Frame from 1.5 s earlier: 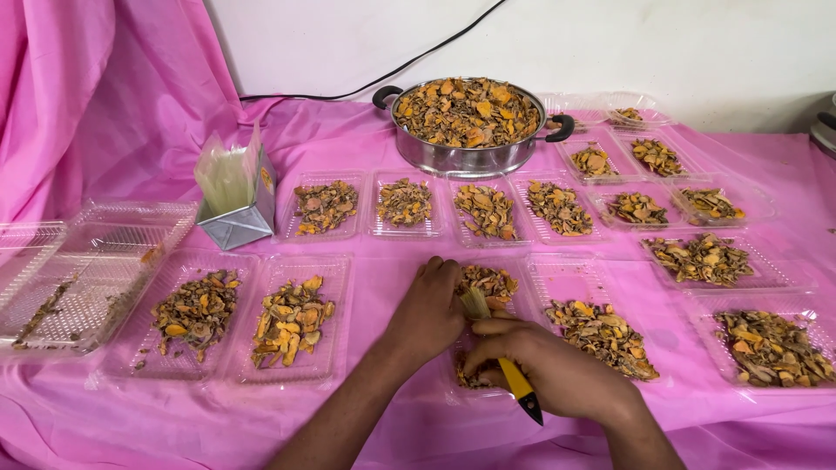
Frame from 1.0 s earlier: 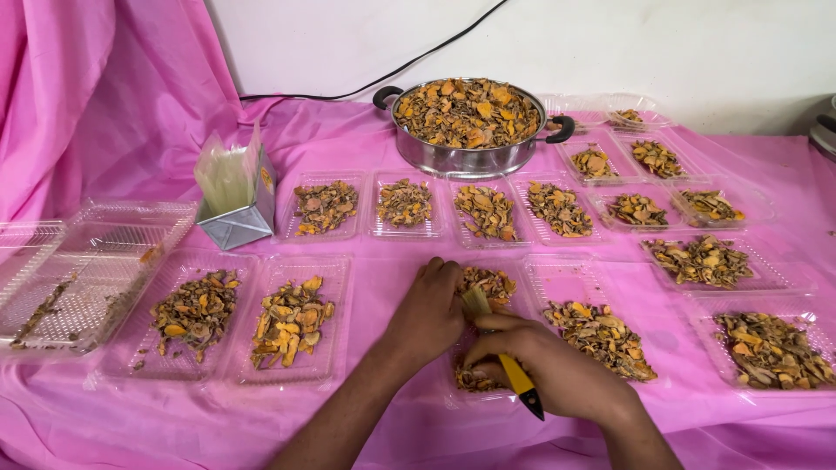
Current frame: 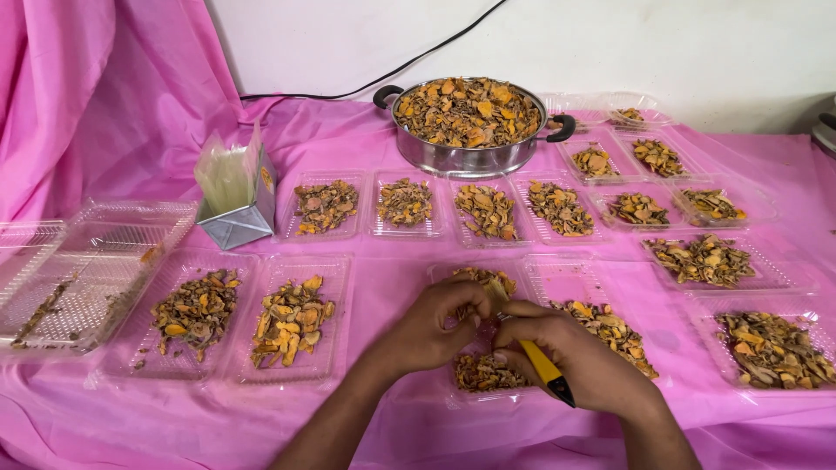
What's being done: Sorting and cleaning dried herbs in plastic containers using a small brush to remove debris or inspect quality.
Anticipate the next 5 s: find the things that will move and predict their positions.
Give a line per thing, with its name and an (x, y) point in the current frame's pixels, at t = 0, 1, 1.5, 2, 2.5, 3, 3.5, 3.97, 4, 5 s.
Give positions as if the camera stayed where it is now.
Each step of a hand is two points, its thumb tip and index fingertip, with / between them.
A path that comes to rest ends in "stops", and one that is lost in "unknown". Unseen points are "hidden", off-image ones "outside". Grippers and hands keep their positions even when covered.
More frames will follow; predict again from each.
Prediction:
small brush with yellow and black handle: (529, 346) (540, 311) (529, 309) (526, 356) (550, 338) (520, 318) (521, 320) (516, 368) (518, 368) (519, 349)
left hand: (471, 322)/(479, 326) (480, 310)/(485, 313) (484, 308)/(483, 316) (467, 301)/(458, 302) (462, 297)/(456, 298) (476, 296)/(476, 306) (478, 310)/(467, 314) (467, 304)/(453, 298) (462, 303)/(452, 297) (443, 299)/(452, 295)
right hand: (495, 354)/(501, 363) (505, 320)/(499, 315) (495, 308)/(492, 310) (507, 341)/(500, 329) (523, 317)/(501, 312) (491, 304)/(483, 294) (487, 309)/(481, 318) (494, 350)/(485, 328) (497, 351)/(488, 333) (494, 369)/(473, 365)

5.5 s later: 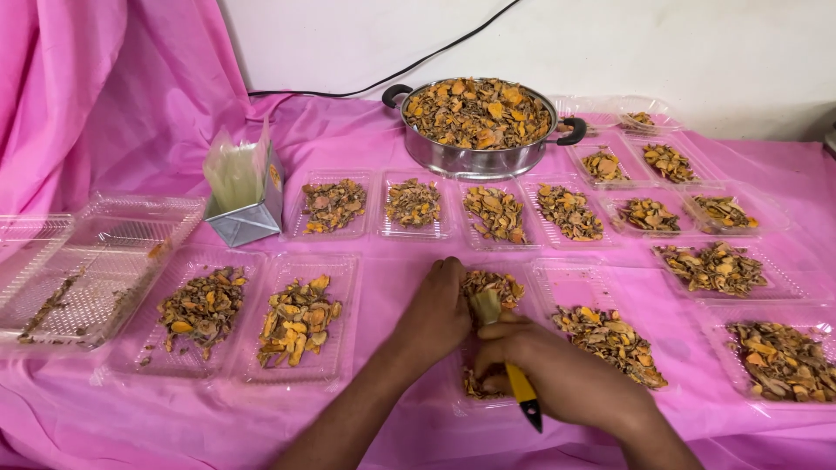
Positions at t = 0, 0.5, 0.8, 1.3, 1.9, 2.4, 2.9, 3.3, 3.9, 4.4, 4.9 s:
small brush with yellow and black handle: (509, 362) (508, 366) (493, 375) (544, 336) (557, 329) (569, 371) (534, 315) (541, 317) (593, 336) (559, 343) (605, 329)
left hand: (453, 303)/(461, 296) (458, 303)/(462, 295) (460, 303)/(463, 297) (491, 311)/(495, 314) (486, 309)/(485, 319) (477, 301)/(474, 308) (490, 311)/(487, 312) (499, 294)/(504, 299) (500, 287)/(496, 293) (494, 277)/(494, 279) (480, 279)/(466, 296)
right hand: (482, 381)/(475, 388) (468, 398)/(468, 400) (481, 391)/(470, 404) (504, 356)/(515, 349) (534, 316)/(533, 307) (547, 345)/(535, 324) (502, 314)/(497, 283) (511, 319)/(509, 289) (565, 305)/(572, 272) (540, 320)/(532, 306) (572, 308)/(563, 305)

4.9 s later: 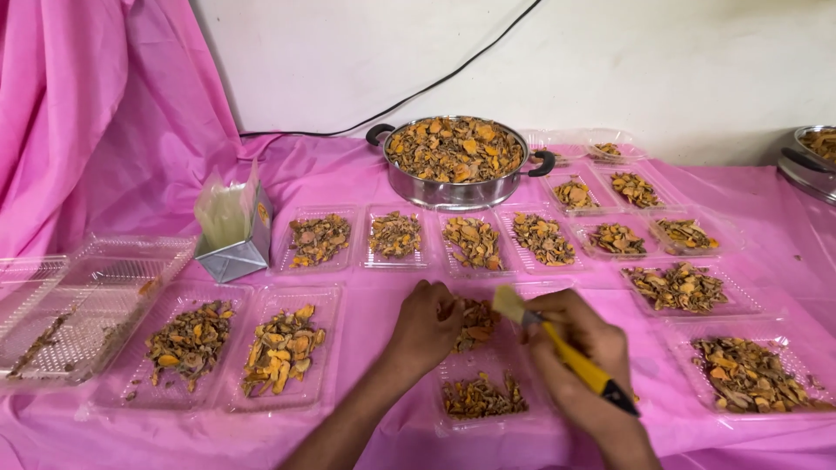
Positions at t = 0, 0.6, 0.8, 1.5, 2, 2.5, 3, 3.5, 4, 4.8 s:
small brush with yellow and black handle: (564, 347) (529, 381) (511, 384) (521, 368) (496, 378) (509, 363) (487, 379) (499, 374) (487, 386) (503, 368)
left hand: (457, 304)/(443, 321) (436, 332)/(442, 323) (435, 333)/(446, 323) (442, 322)/(448, 325) (443, 325)/(450, 328) (445, 322)/(449, 329) (449, 322)/(452, 329) (448, 325)/(451, 333) (450, 327)/(450, 333) (460, 335)/(465, 336)
right hand: (535, 329)/(525, 326) (513, 405)/(482, 397) (502, 404)/(482, 403) (524, 393)/(495, 394) (497, 402)/(487, 404) (518, 385)/(482, 388) (479, 398)/(469, 405) (514, 389)/(468, 395) (488, 407)/(470, 416) (503, 385)/(483, 388)

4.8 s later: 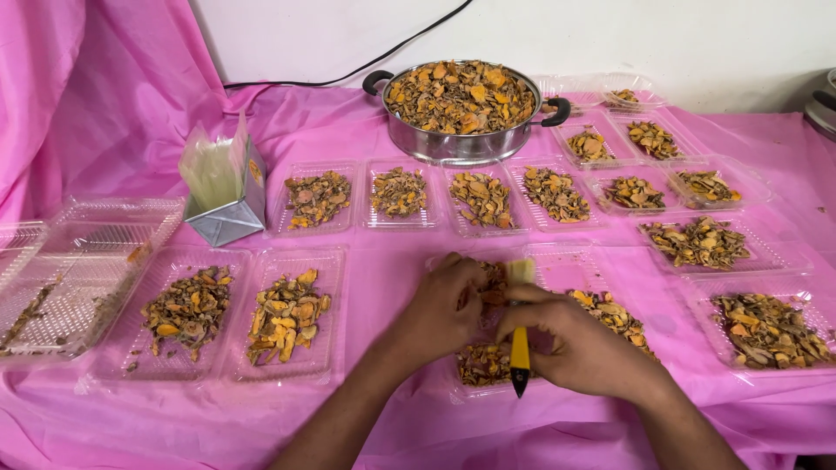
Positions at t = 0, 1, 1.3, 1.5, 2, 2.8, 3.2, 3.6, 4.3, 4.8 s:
small brush with yellow and black handle: (520, 330) (524, 298) (521, 295) (565, 300) (553, 344) (540, 313) (528, 317) (531, 316) (534, 307) (537, 301)
left hand: (471, 297)/(477, 298) (495, 290)/(501, 299) (487, 293)/(490, 303) (478, 288)/(476, 298) (481, 282)/(487, 289) (496, 294)/(495, 302) (499, 290)/(504, 300) (496, 295)/(499, 302) (489, 286)/(499, 296) (494, 289)/(498, 299)
right hand: (519, 348)/(499, 351) (491, 301)/(494, 305) (499, 307)/(493, 302) (544, 293)/(536, 271) (533, 325)/(527, 307) (516, 301)/(507, 287) (507, 317)/(495, 301) (509, 315)/(497, 301) (510, 296)/(498, 294) (510, 289)/(504, 289)

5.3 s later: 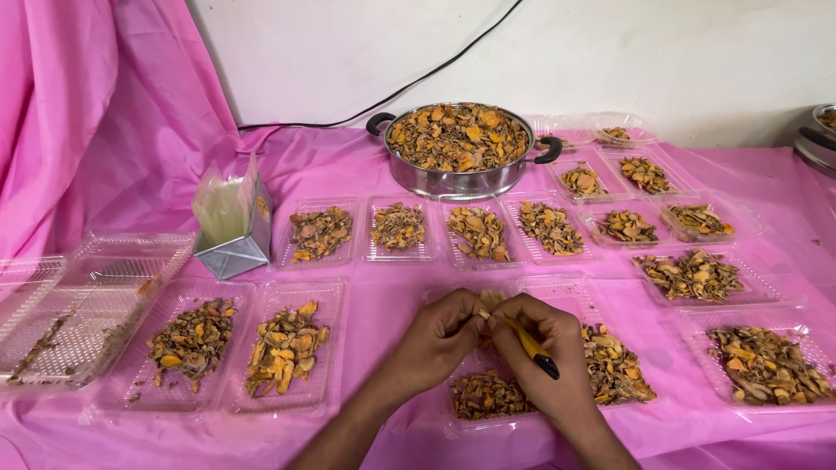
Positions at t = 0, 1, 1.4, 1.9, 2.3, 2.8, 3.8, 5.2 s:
small brush with yellow and black handle: (521, 336) (538, 374) (556, 386) (557, 372) (522, 384) (557, 373) (492, 361) (557, 406)
left hand: (483, 319)/(489, 329) (480, 328)/(472, 332) (464, 322)/(460, 326) (448, 317)/(461, 295) (448, 327)/(453, 285) (450, 323)/(457, 311) (450, 319)/(459, 310) (485, 347)/(473, 341)
right hand: (495, 325)/(488, 325) (520, 363)/(515, 350) (528, 369)/(521, 359) (529, 375)/(525, 366) (495, 395)/(483, 377) (544, 387)/(525, 396) (480, 400)/(477, 406) (543, 398)/(530, 381)

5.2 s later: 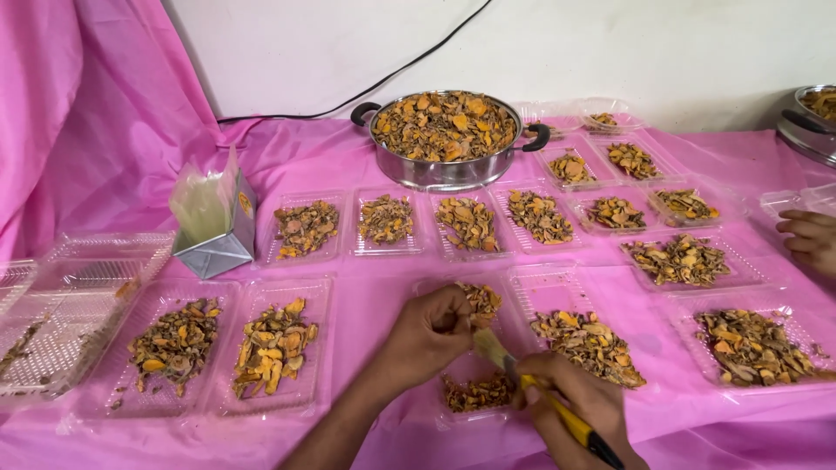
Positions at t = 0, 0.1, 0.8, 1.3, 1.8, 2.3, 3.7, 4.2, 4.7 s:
small brush with yellow and black handle: (546, 398) (551, 387) (512, 333) (519, 333) (539, 359) (537, 383) (532, 356) (518, 364) (524, 362)
left hand: (473, 341)/(461, 335) (469, 337)/(461, 335) (472, 331)/(463, 341) (479, 327)/(477, 339) (476, 326)/(479, 336) (473, 319)/(476, 330) (440, 330)/(451, 306) (438, 332)/(450, 307) (437, 328)/(447, 316)
right hand: (532, 391)/(518, 375) (538, 389)/(527, 372) (486, 338)/(479, 322) (495, 327)/(489, 323) (519, 352)/(522, 319) (524, 375)/(519, 367) (532, 382)/(521, 394) (519, 396)/(503, 402) (499, 386)/(512, 397)

